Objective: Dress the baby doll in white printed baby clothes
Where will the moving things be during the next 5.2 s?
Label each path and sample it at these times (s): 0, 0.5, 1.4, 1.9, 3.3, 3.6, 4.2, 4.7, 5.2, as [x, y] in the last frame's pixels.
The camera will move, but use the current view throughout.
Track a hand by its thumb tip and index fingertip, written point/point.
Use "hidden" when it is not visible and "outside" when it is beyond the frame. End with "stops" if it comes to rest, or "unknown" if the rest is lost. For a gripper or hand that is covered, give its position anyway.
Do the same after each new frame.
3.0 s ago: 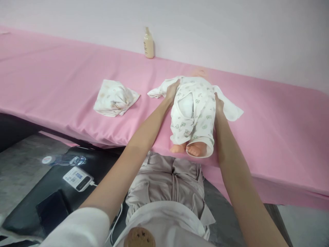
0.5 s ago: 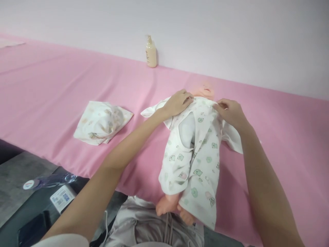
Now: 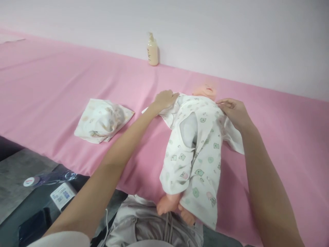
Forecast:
white printed baby shirt: [198, 100] [200, 100] [204, 105] [208, 107] [202, 106] [200, 107] [202, 112] [202, 110] [203, 112]
left hand: [178, 93]/[173, 99] [180, 87]/[180, 92] [195, 120]/[200, 113] [193, 115]/[201, 112] [196, 120]/[201, 121] [194, 99]/[195, 96] [203, 97]/[204, 100] [206, 96]/[206, 97] [210, 95]/[211, 94]
right hand: [219, 106]/[216, 104] [225, 111]/[227, 115] [224, 115]/[232, 124] [230, 110]/[231, 114] [211, 107]/[209, 101] [208, 101]/[211, 103] [209, 94]/[206, 90] [211, 96]/[210, 91] [214, 95]/[214, 89]

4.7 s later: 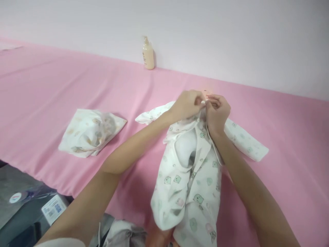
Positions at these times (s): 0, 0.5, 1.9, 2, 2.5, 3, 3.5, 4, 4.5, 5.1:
white printed baby shirt: [199, 118] [201, 121] [198, 120] [198, 121] [198, 120] [199, 119] [198, 124] [200, 120] [202, 124] [200, 122]
left hand: [203, 103]/[204, 104] [208, 103]/[209, 101] [204, 97]/[205, 93] [205, 97]/[205, 93] [201, 100]/[203, 90] [200, 101]/[202, 90] [204, 108]/[215, 105] [194, 115]/[195, 117] [199, 115]/[200, 119] [203, 113]/[209, 106]
right hand: [209, 103]/[208, 98] [213, 102]/[212, 96] [205, 100]/[204, 97] [203, 99]/[204, 97] [202, 104]/[205, 98] [208, 102]/[208, 99] [205, 119]/[201, 107] [202, 115]/[208, 122] [208, 119]/[206, 120] [205, 115]/[206, 107]

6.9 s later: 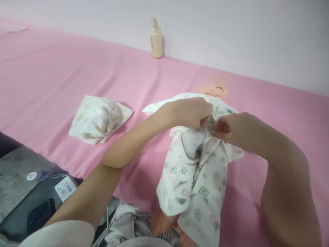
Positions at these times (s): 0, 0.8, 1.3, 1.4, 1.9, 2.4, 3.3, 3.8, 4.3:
white printed baby shirt: [214, 110] [212, 106] [211, 118] [210, 118] [209, 119] [208, 119] [207, 116] [209, 120] [204, 121]
left hand: [199, 128]/[197, 129] [208, 131]/[212, 127] [214, 121]/[212, 116] [217, 120]/[213, 115] [214, 129]/[216, 119] [205, 127]/[212, 116] [200, 131]/[203, 129] [204, 126]/[202, 119] [200, 130]/[201, 113]
right hand: [215, 133]/[228, 138] [212, 126]/[219, 127] [224, 131]/[241, 134] [221, 131]/[238, 136] [219, 125]/[218, 124] [214, 125]/[214, 123] [203, 135]/[209, 131] [206, 132]/[207, 131] [201, 134]/[204, 132]

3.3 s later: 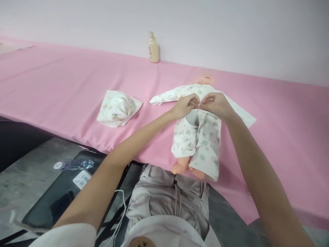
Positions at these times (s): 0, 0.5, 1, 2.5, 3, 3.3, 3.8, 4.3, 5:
white printed baby shirt: [200, 94] [202, 97] [198, 98] [201, 99] [202, 98] [202, 99] [203, 102] [203, 98] [199, 98]
left hand: [196, 107]/[198, 104] [199, 103]/[197, 98] [196, 107]/[196, 93] [200, 112]/[196, 111] [189, 104]/[191, 102] [184, 104]/[190, 103] [197, 113]/[195, 116] [198, 112]/[201, 104] [198, 113]/[198, 107]
right hand: [199, 108]/[203, 105] [201, 107]/[202, 105] [197, 109]/[199, 106] [204, 110]/[202, 107] [213, 108]/[212, 106] [215, 108]/[211, 104] [202, 114]/[201, 119] [236, 106]/[249, 96] [203, 87]/[200, 85]

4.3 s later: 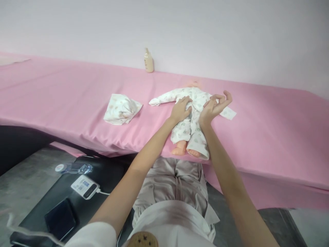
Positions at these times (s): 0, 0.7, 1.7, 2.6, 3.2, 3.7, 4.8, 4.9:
left hand: [190, 108]/[192, 101] [190, 108]/[190, 104] [195, 86]/[197, 87] [192, 87]/[192, 90] [192, 88]/[193, 91] [193, 88]/[192, 89] stops
right hand: [216, 97]/[224, 90] [193, 89]/[190, 88] [199, 89]/[196, 88] [195, 88]/[195, 88] [195, 88]/[195, 88] [196, 89]/[197, 89] [198, 90]/[194, 88] [198, 89]/[194, 88]

